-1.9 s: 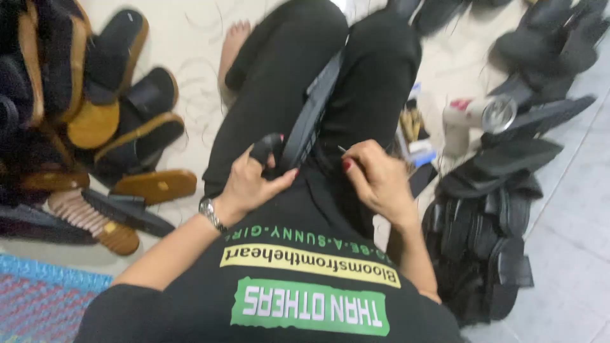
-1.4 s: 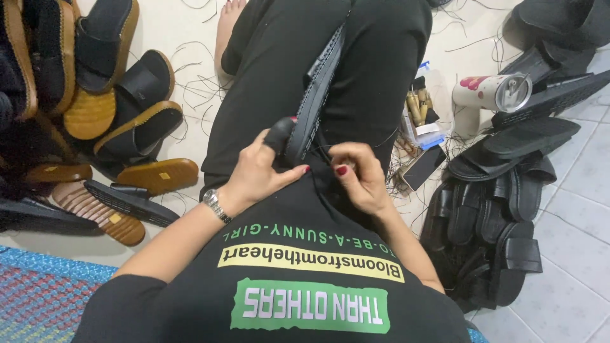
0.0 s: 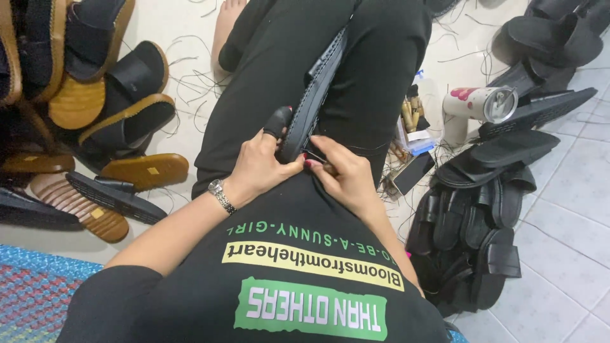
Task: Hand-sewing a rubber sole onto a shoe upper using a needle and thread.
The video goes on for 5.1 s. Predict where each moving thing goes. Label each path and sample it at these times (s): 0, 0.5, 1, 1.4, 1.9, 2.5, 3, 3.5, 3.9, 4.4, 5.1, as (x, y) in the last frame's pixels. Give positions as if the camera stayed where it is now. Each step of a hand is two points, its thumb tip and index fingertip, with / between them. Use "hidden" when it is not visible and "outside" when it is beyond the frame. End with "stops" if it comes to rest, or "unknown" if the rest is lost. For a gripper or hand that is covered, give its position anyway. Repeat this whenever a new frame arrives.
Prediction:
black rubber slide sandal: (314, 95) (317, 94) (280, 85) (320, 111) (339, 122) (349, 127) (336, 121) (285, 95) (289, 93) (395, 74) (341, 70)
awl with brown wooden handle: (329, 164) (367, 173) (450, 160) (409, 127) (407, 124) (387, 133) (402, 153) (386, 110) (373, 75) (516, 138) (365, 58)
black sewing thread: (315, 157) (329, 155) hidden hidden hidden hidden (365, 132) (357, 135) (348, 139) (330, 145) (226, 80)
left hand: (306, 159)/(283, 133) (307, 157)/(286, 150) (233, 174)/(228, 162) (247, 141)/(239, 139) (371, 100)/(366, 93) (361, 99)/(347, 105) (351, 79)/(333, 101) (348, 136)/(342, 126) (348, 151)/(348, 159) (219, 149)/(256, 104) outside
right hand: (311, 164)/(312, 141) (351, 161)/(350, 164) (432, 149)/(437, 144) (397, 120)/(396, 103) (387, 115)/(395, 99) (360, 124)/(367, 111) (372, 148)/(374, 142) (356, 214)/(344, 193) (340, 78)/(351, 63) (505, 97)/(553, 65) (341, 42)/(364, 2)

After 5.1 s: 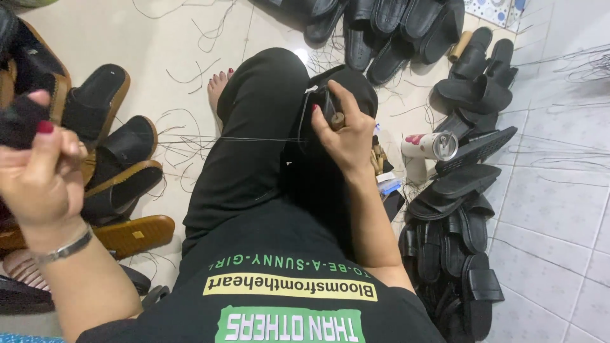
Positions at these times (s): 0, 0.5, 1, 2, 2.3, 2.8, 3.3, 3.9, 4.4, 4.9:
black rubber slide sandal: (319, 129) (340, 134) (340, 134) (340, 134) (353, 121) (342, 133) (346, 140) stops
awl with brown wooden handle: (337, 120) (433, 171) (401, 174) hidden hidden hidden hidden hidden hidden hidden
awl with pale yellow wooden handle: (359, 214) (359, 214) (359, 214) (412, 196) (380, 140) (364, 142) (377, 172) (373, 164) (370, 162) (368, 162)
black sewing thread: (229, 139) hidden hidden (289, 142) (296, 145) (308, 149) (334, 164) (342, 161) (339, 161) (336, 162)
left hand: (50, 122)/(40, 99) (236, 145)/(228, 112) (269, 149)/(251, 111) (266, 137)/(267, 104) (336, 181)/(325, 148) (275, 144)/(277, 132) (337, 174)/(321, 147) (341, 170)/(328, 148) (339, 168)/(325, 147) (336, 170)/(323, 150)
right hand: (319, 109)/(332, 83) (424, 178)/(432, 161) (403, 183)/(408, 173) (403, 201)/(407, 180) (347, 146)/(383, 100) (346, 151)/(360, 109) (376, 181)/(360, 160) (376, 177)/(359, 155) (374, 177)/(358, 157) (372, 174)/(358, 157)

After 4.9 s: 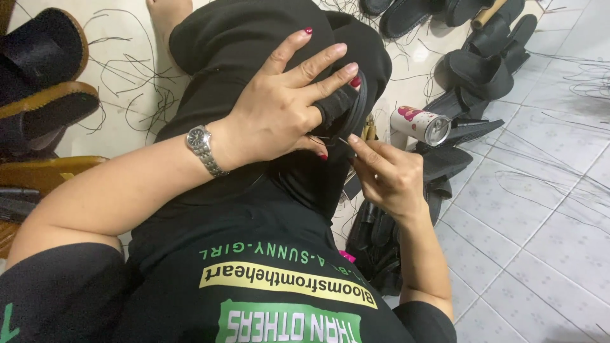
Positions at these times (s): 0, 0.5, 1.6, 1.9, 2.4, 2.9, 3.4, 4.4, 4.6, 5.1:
awl with pale yellow wooden handle: (368, 154) (371, 155) (359, 149) (362, 152) (358, 160) (399, 200) (382, 189) (497, 205) (556, 253) (364, 174)
black sewing thread: (324, 138) (325, 138) (315, 133) (320, 135) (327, 145) (348, 163) (340, 171) (303, 127) (301, 123) (329, 149)
left hand: (322, 147)/(310, 120) (321, 148)/(311, 120) (329, 142)/(307, 116) (319, 155)/(283, 151) (320, 157)/(315, 155) (309, 161)/(313, 151) (325, 155)/(326, 133) (247, 77)/(223, 95) outside (323, 131)/(289, 139)
right hand: (361, 157)/(352, 138) (363, 160)/(354, 136) (354, 148)/(345, 131) (351, 155)/(357, 140) (350, 161)/(352, 149) (397, 218)/(391, 177) (347, 192)/(351, 188) (502, 195)/(503, 180) (598, 258)/(598, 262) (336, 157)/(337, 162)

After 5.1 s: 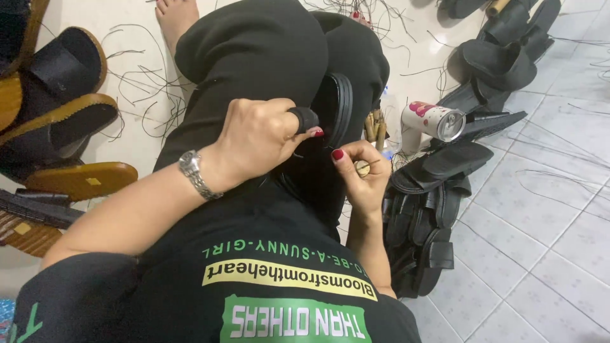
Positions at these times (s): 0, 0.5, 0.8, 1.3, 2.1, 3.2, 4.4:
awl with pale yellow wooden handle: (362, 169) (370, 198) (382, 199) (369, 163) (356, 156) (341, 151) (364, 175)
black sewing thread: (326, 146) (330, 162) (209, 80) (297, 133) (297, 133) (297, 133) (324, 158)
left hand: (317, 127)/(284, 136) (314, 141)/(269, 139) (156, 40)/(115, 49) (291, 104)/(257, 71) (332, 116)/(314, 87) (320, 110)/(309, 83) (303, 160)/(315, 149)
right hand: (333, 153)/(335, 158) (335, 191)/(332, 188) (367, 215)/(357, 191) (362, 166)/(345, 140) (356, 168)/(342, 138) (338, 150)/(333, 134) (367, 187)/(347, 156)

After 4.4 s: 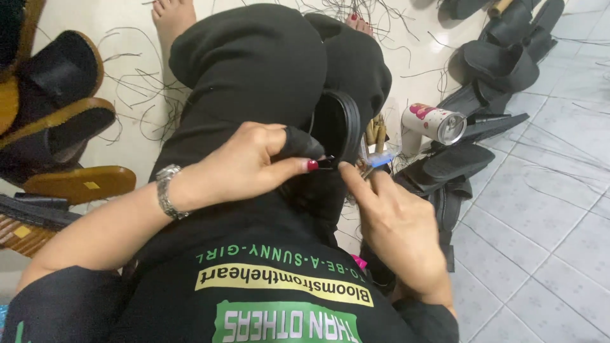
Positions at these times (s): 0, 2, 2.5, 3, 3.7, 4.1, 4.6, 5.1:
black rubber slide sandal: (336, 129) (336, 129) (336, 129) (336, 129) (324, 117) stops
awl with pale yellow wooden handle: (364, 181) (414, 182) (364, 167) (365, 167) (367, 168) (354, 159) (349, 160) (341, 158)
black sewing thread: (324, 164) (330, 148) (327, 145) (275, 146) (287, 133) stops
left hand: (304, 166)/(316, 155) (288, 143)/(281, 138) (321, 124)/(284, 141) (235, 91)/(222, 89) (319, 121)/(309, 97) (328, 115)/(313, 91) (319, 125)/(316, 95) (319, 118)/(311, 99)
right hand: (367, 193)/(348, 162) (401, 166)/(419, 131) (335, 148)/(336, 158) (359, 237)/(342, 219) (364, 176)/(343, 138) (353, 174)/(340, 144) (351, 167)/(343, 141) (345, 163)/(334, 143)

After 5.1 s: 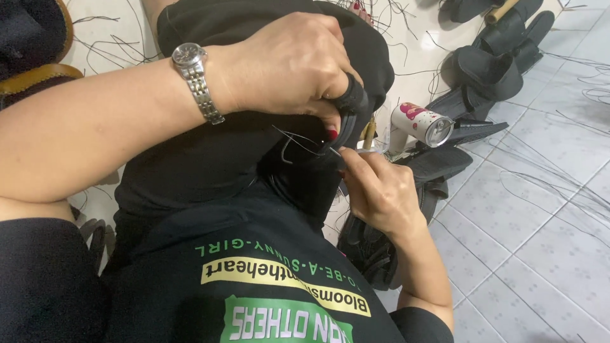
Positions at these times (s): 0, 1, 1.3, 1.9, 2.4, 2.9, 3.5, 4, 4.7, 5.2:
black rubber slide sandal: (343, 124) (342, 124) (342, 124) (342, 117) (332, 114) (335, 119) (334, 122) (337, 124) (336, 130) (324, 114)
awl with pale yellow wooden handle: (349, 162) (355, 162) (360, 168) (372, 181) (345, 150) (350, 156) (384, 191) (382, 196) (396, 171) (517, 196)
black sewing thread: (298, 140) (327, 149) (352, 168) (274, 121) (274, 121) (323, 149) (339, 158) (340, 167) (347, 164) (302, 119)
left hand: (331, 120)/(324, 100) (312, 158)/(298, 158) (317, 162)/(323, 150) (306, 165)/(304, 166) (295, 161)/(298, 162) (310, 166)/(318, 149) (319, 155)/(320, 131) (324, 158)/(324, 129) (314, 166)/(308, 143) outside
right hand: (352, 167)/(344, 147) (357, 168)/(358, 154) (415, 218)/(403, 178) (375, 181)/(349, 144) (345, 153)/(342, 138) (352, 164)/(346, 147) (347, 187)/(355, 176) (350, 193)/(355, 188) (373, 176)/(371, 176) (538, 197)/(532, 203)

